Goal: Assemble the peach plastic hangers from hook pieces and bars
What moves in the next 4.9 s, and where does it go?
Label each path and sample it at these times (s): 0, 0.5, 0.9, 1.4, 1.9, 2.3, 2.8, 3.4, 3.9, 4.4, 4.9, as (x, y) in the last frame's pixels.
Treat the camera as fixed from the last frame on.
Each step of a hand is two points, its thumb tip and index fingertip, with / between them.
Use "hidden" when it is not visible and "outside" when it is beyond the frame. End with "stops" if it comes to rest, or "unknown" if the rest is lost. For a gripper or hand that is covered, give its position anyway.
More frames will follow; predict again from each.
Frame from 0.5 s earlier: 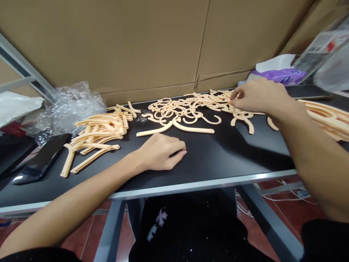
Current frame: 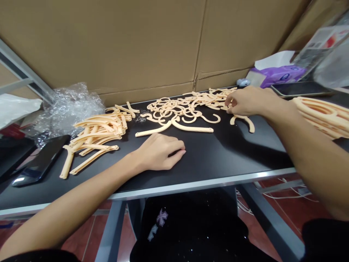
peach plastic hanger with two arms: (172, 121) (172, 121) (172, 121) (172, 121) (172, 121) (172, 121) (172, 119) (152, 117) (151, 122) (145, 120) (144, 126)
peach plastic hook piece: hidden (233, 103) (226, 89) (207, 98) (223, 98) (208, 109) hidden hidden hidden hidden hidden
left hand: (183, 151)/(181, 154) (183, 151)/(181, 154) (183, 151)/(181, 154) (183, 151)/(181, 154) (178, 143)/(177, 146) (177, 143)/(177, 145) (178, 142)/(177, 144) (178, 137)/(188, 135) (175, 135)/(182, 134) (166, 133)/(177, 130) (169, 135)/(175, 135)
right hand: (233, 111)/(225, 107) (229, 95)/(227, 93) (239, 70)/(231, 69) (219, 82)/(215, 85) (221, 79)/(218, 79) (193, 115)/(196, 114) (197, 128)/(197, 131) (188, 131)/(185, 133) (185, 133)/(183, 136) (197, 112)/(189, 117) (194, 116)/(190, 119)

